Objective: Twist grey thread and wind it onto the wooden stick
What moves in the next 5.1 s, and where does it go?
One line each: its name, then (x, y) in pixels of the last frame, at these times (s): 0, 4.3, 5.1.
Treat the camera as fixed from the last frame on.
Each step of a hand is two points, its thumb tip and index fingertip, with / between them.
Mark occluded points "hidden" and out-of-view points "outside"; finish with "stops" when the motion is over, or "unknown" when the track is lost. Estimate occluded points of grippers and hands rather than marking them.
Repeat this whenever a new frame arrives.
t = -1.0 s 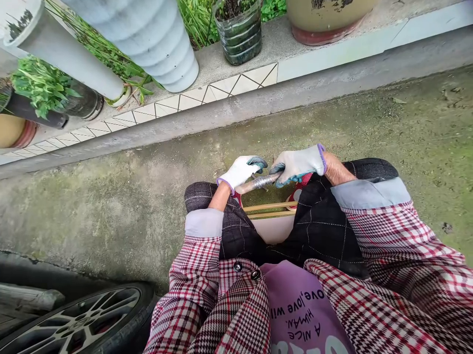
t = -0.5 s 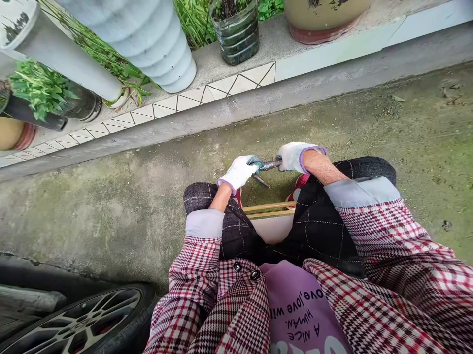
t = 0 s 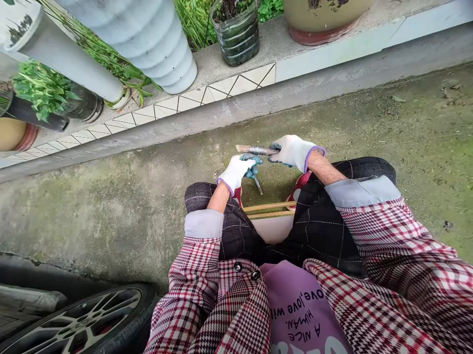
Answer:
thick wooden stick wound with grey thread: (266, 151) (272, 173) (263, 154)
left hand: (258, 161)/(260, 162) (258, 173)/(261, 174) (259, 163)/(257, 162)
right hand: (271, 159)/(276, 157) (273, 172)/(277, 169) (266, 163)/(270, 164)

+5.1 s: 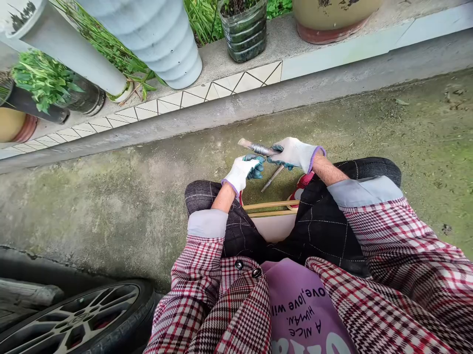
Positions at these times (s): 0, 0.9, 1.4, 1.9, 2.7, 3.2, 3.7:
right hand: (270, 161)/(274, 162) (266, 156)/(269, 152) (270, 166)/(272, 165) unknown

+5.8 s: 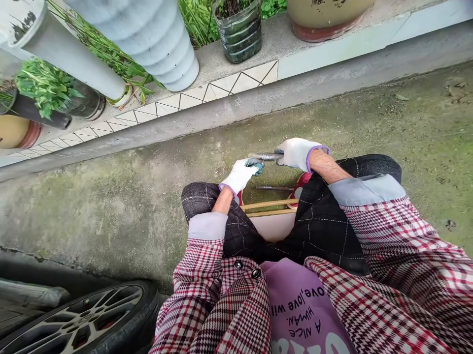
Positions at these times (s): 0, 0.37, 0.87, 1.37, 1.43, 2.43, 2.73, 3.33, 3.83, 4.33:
thick wooden stick wound with grey thread: (274, 156) (269, 146) (272, 155) (274, 162) (274, 159) (275, 176) (271, 156) (267, 103) (257, 106) (266, 91)
left hand: (263, 167)/(262, 166) (263, 164)/(261, 162) (258, 170)/(261, 167) (259, 167)/(261, 167) (259, 166)/(261, 165) (260, 175)/(263, 174) (262, 164)/(263, 164) (253, 118)/(255, 113) (255, 110)/(255, 106) (267, 95)/(261, 94)
right hand: (278, 164)/(281, 162) (266, 157)/(271, 154) unknown

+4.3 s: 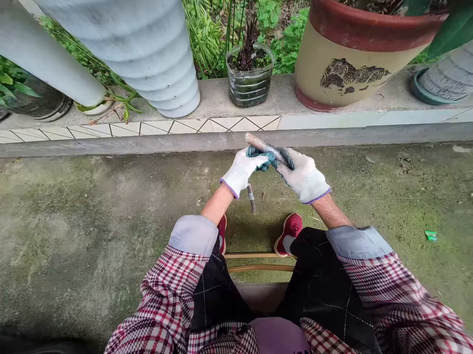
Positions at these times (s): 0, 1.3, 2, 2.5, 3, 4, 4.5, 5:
thick wooden stick wound with grey thread: (271, 152) hidden (277, 169) (271, 185) (272, 166) (300, 148) (311, 140) (328, 137)
thin wooden stick wound with grey thread: (251, 198) (251, 198) (251, 198) hidden hidden (251, 189) (238, 160) (233, 157)
left hand: (272, 157)/(266, 155) (252, 191)/(250, 194) (258, 177)/(258, 178) (254, 187)/(256, 187) (257, 180)/(259, 181) (266, 171)/(260, 186) (248, 147)/(247, 155) (230, 134)/(245, 143)

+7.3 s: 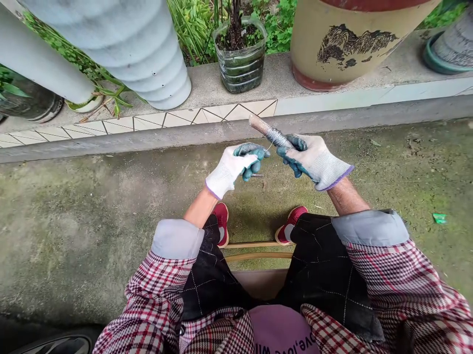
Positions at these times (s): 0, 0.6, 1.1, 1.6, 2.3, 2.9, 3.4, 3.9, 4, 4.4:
thick wooden stick wound with grey thread: (282, 141) (262, 191) (270, 162) (269, 161) (273, 163) (262, 168) (272, 172) (271, 156) (270, 159) (272, 178)
left hand: (262, 154)/(266, 156) (251, 172)/(253, 172) (255, 175)/(255, 177) (254, 180)/(255, 181) (252, 171)/(254, 173) (255, 174)/(253, 175) (252, 176)/(254, 177) (253, 176)/(256, 173) (252, 175)/(255, 174) (253, 180)/(257, 179)
right hand: (271, 152)/(281, 151) (267, 202)/(269, 200) (270, 171)/(274, 171) (264, 171)/(271, 172) (274, 172)/(277, 170) (263, 180)/(266, 179) (274, 179)/(277, 177) (264, 166)/(269, 167) (264, 172)/(269, 171) (275, 186)/(278, 184)

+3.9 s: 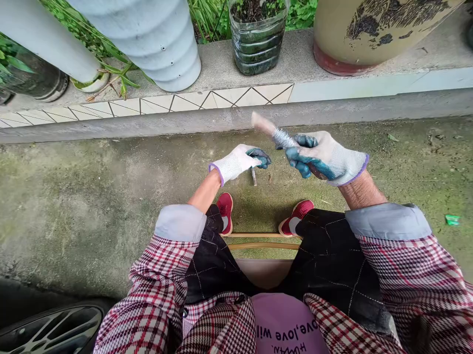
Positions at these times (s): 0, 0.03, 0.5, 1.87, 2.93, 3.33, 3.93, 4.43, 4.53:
thick wooden stick wound with grey thread: (287, 144) (285, 147) (283, 169) (281, 173) (279, 173) (278, 143) (252, 146) (246, 158) (243, 157)
left hand: (264, 165)/(267, 162) (263, 164)/(266, 163) (264, 169)/(268, 169) (262, 169)/(266, 171) (263, 170)/(265, 173) (269, 156)/(271, 156) (265, 144)/(261, 141) (259, 138)/(260, 146) (253, 137)/(254, 146)
right hand: (279, 153)/(283, 155) (278, 160)/(282, 160) (286, 177)/(289, 175) (281, 180)/(289, 179) (281, 180)/(288, 176) (274, 154)/(279, 154) (260, 154)/(261, 152) (248, 173)/(257, 174) (250, 174)/(259, 177)

